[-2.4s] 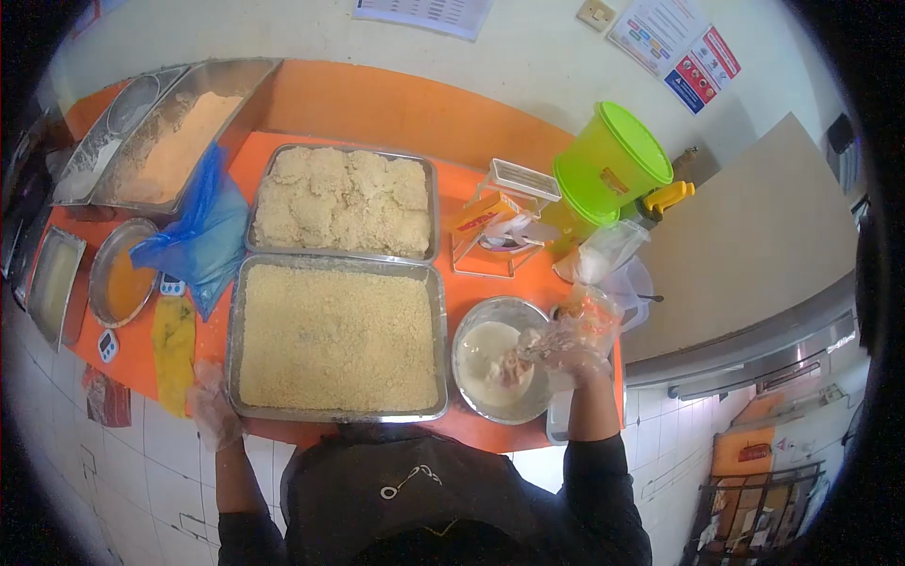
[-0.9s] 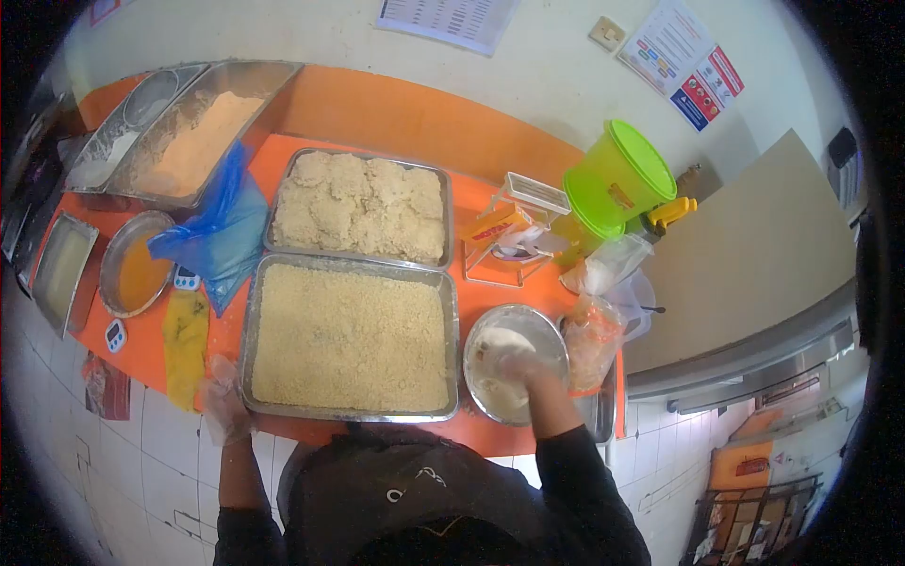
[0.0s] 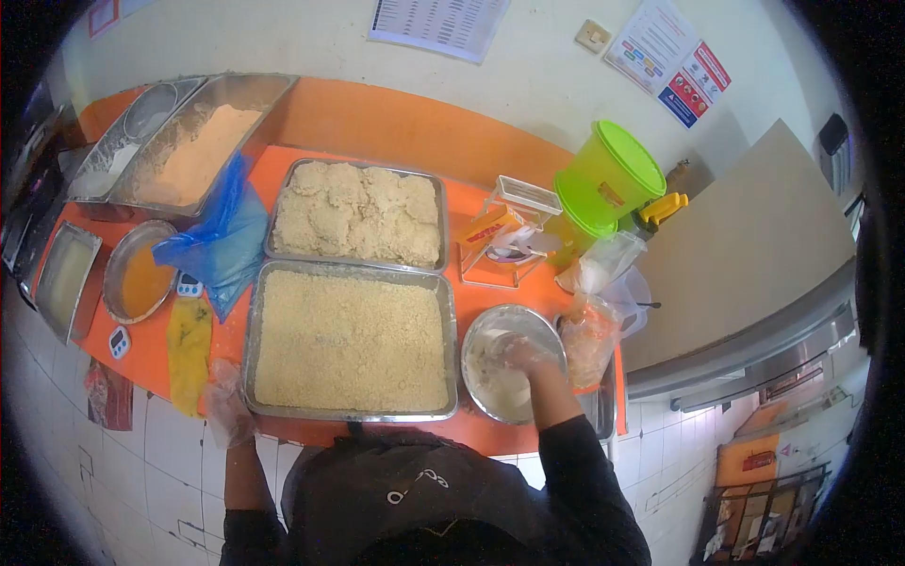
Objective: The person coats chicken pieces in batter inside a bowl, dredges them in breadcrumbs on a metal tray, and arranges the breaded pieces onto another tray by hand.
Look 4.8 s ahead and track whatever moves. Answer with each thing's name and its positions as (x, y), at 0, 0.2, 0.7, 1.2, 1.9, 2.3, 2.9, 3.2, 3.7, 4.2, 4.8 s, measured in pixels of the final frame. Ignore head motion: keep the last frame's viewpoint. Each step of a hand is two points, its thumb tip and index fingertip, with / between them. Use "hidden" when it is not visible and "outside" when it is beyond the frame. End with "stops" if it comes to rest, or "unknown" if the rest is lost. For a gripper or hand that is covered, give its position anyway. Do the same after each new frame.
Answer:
battered chicken piece: (501, 359) (499, 366) (499, 392) (508, 386) (401, 340) (373, 359) (373, 359) (373, 359) hidden hidden hidden
metal tray of breadcrumbs: (351, 341) (351, 341) (351, 341) (351, 341) (351, 341) (328, 346) (351, 344) stops
left hand: (227, 371)/(239, 382) (214, 375)/(231, 382) (216, 374)/(243, 382) (219, 376)/(238, 379) (232, 377)/(236, 377) (232, 363)/(223, 331) (334, 374)/(324, 339) (393, 339)/(386, 303) (338, 384)/(339, 343) (407, 385)/(410, 345) (428, 325)/(400, 280)
right hand: (496, 359)/(494, 348) (521, 362)/(514, 355) (513, 385)/(503, 377) (520, 382)/(514, 369) (441, 370)/(434, 359) (514, 377)/(512, 367) (517, 390)/(525, 371) (537, 400)/(545, 384) (526, 390)/(521, 377) (529, 390)/(521, 375) (529, 398)/(525, 385)

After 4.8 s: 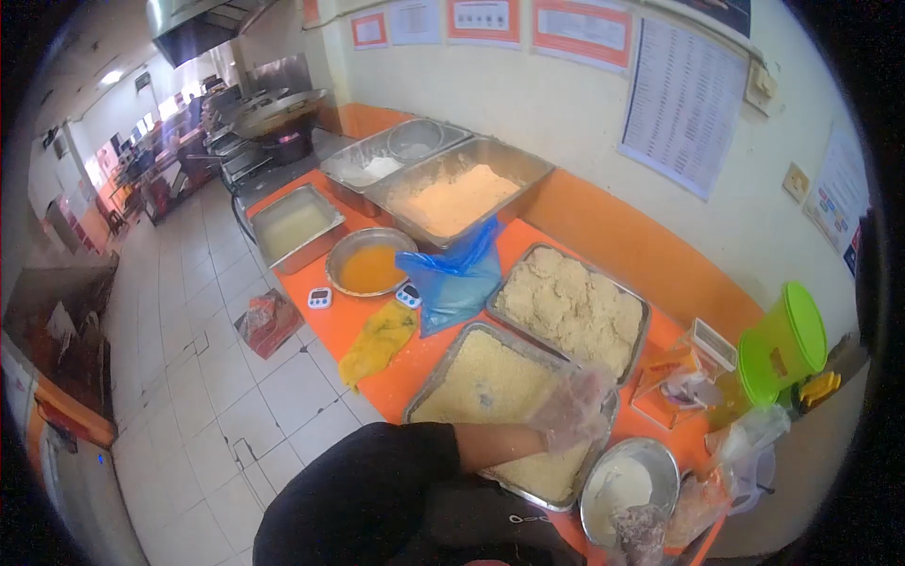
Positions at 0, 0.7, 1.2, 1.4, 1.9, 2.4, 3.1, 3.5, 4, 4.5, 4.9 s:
battered chicken piece: hidden hidden (525, 432) (529, 431) (525, 426) (519, 415) (519, 411) (542, 409) (598, 378) (639, 318) (634, 333)
left hand: (585, 423)/(583, 377) (567, 398)/(576, 362) (532, 456)/(532, 446) (538, 445)/(538, 440) (513, 434)/(522, 393) (532, 412)/(536, 395) (551, 405)/(548, 387) (559, 420)/(556, 406) (608, 365)/(623, 342) (651, 311)/(651, 295) (664, 329)/(655, 323)
right hand: (620, 529)/(625, 516) (624, 524)/(631, 520) (619, 525)/(635, 516) (617, 531)/(633, 518) (616, 531)/(633, 518) (617, 531)/(632, 523) (612, 527)/(622, 517) (608, 539)/(621, 527) (615, 537)/(625, 530) (618, 538)/(624, 527) (618, 509)/(617, 501)

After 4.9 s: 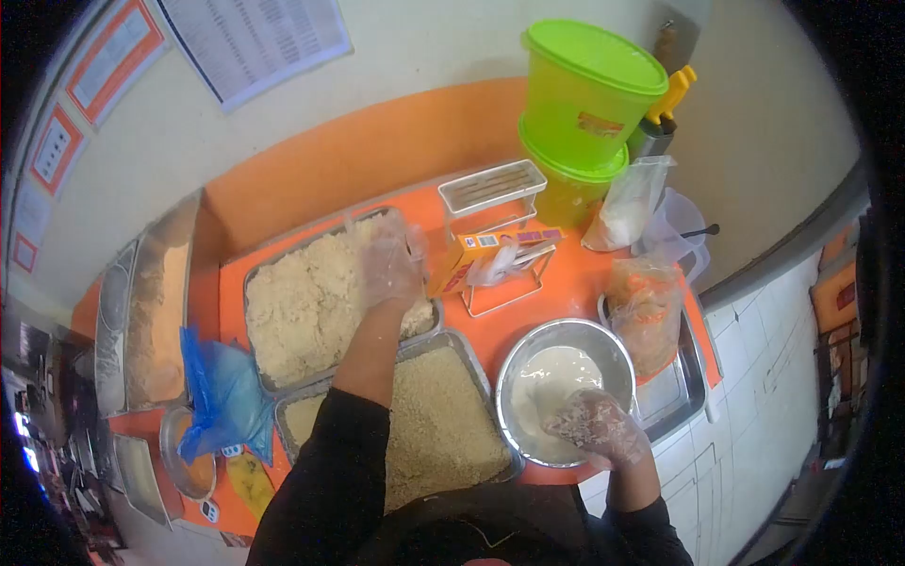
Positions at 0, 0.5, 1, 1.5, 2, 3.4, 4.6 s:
battered chicken piece: (394, 266) (378, 252) (378, 252) (378, 252) (378, 252) hidden hidden
clear plastic chicken bag with orange trim: (643, 317) (643, 317) (643, 317) (643, 317) (646, 317) (582, 383) (587, 376)
left hand: (417, 230)/(404, 232) (394, 307)/(377, 269) (552, 475)/(550, 459) (555, 481)/(564, 466) (415, 505)/(412, 505) (609, 411)/(597, 408) (679, 358)/(662, 345)
right hand: (569, 427)/(559, 421) (583, 393)/(583, 364) (659, 402)/(617, 377) (638, 350)/(636, 321) (641, 333)/(645, 323) (636, 361)/(626, 350) (646, 350)/(639, 336)

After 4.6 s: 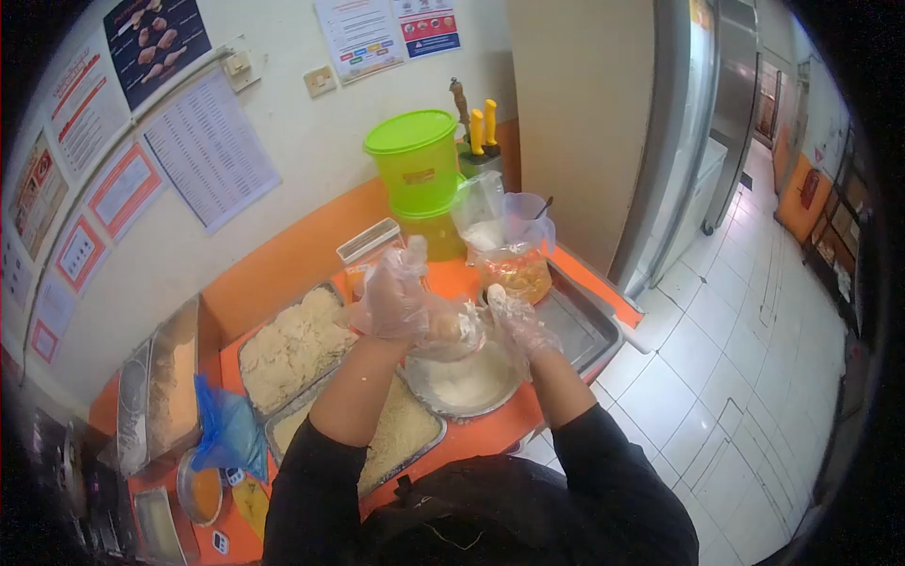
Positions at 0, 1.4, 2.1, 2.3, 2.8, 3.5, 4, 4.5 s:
clear plastic chicken bag with orange trim: (438, 323) (568, 301) (513, 313) stops
clump of raw marinated chicken: (443, 335) (459, 355) (453, 363) (446, 364) (450, 366) (436, 360) (442, 360) (450, 356)
left hand: (418, 256)/(413, 257) (250, 447)/(248, 448) (287, 514)/(274, 507) (277, 514)/(265, 510) (292, 510)/(285, 504) (265, 503)/(280, 505) stops
right hand: (489, 297)/(496, 296) (552, 277)/(554, 263) (456, 376)/(437, 352) (442, 380)/(434, 352) (441, 378)/(430, 355) (440, 390)/(443, 371) (449, 389)/(448, 379) (459, 389)/(459, 381)

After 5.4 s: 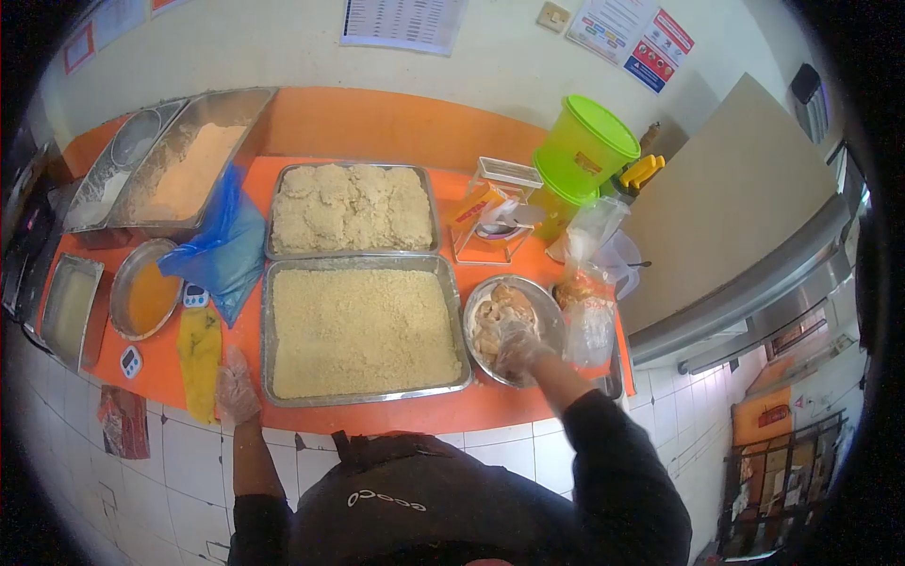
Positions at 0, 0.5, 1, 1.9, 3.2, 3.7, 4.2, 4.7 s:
battered chicken piece: hidden hidden hidden hidden hidden hidden (518, 342) (530, 358)
left hand: (239, 355)/(241, 356) (237, 361)/(241, 375) (236, 362)/(240, 369) (233, 356)/(245, 371) (245, 359)/(244, 385) (247, 358)/(247, 383) (244, 358)/(250, 379) (248, 354)/(247, 375)
right hand: (501, 356)/(500, 341) (529, 327)/(525, 313) (516, 324)/(519, 311) (535, 319)/(531, 314) (543, 308)/(547, 297) (532, 331)/(529, 321) (507, 328)/(504, 312) (547, 362)/(545, 350)

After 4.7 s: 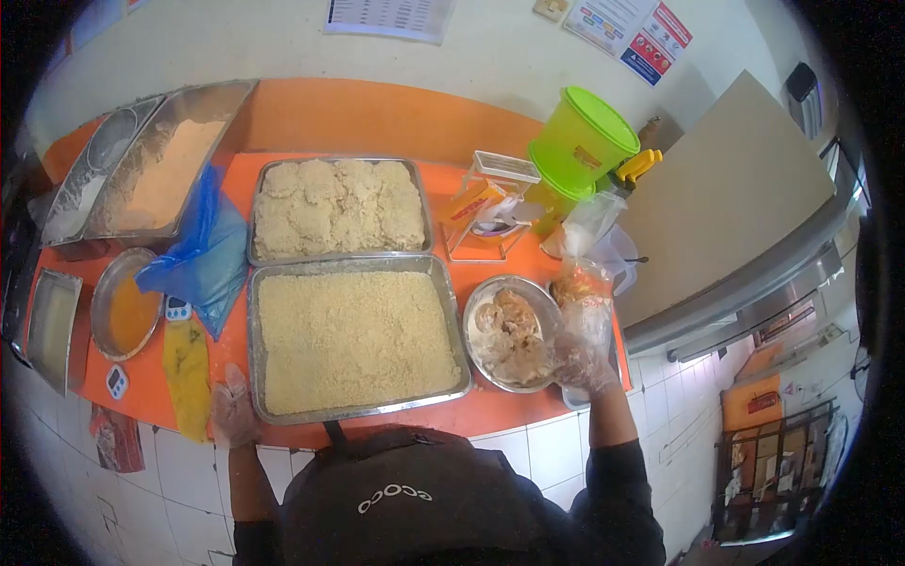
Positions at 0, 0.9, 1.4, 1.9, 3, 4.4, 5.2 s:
battered chicken piece: (532, 362) (381, 313) (354, 365) (354, 365) (352, 362) hidden (365, 370)
left hand: (237, 373)/(238, 393) (233, 361)/(220, 353) (259, 366)/(242, 341) (332, 361)/(317, 331) (369, 357)/(359, 322) (372, 309)/(343, 271) (387, 352)/(364, 346)
right hand: (549, 365)/(546, 352) (434, 335)/(431, 331) (504, 366)/(518, 334) (503, 366)/(520, 337) (521, 371)/(534, 352) (533, 365)/(540, 350) (530, 366)/(535, 350)

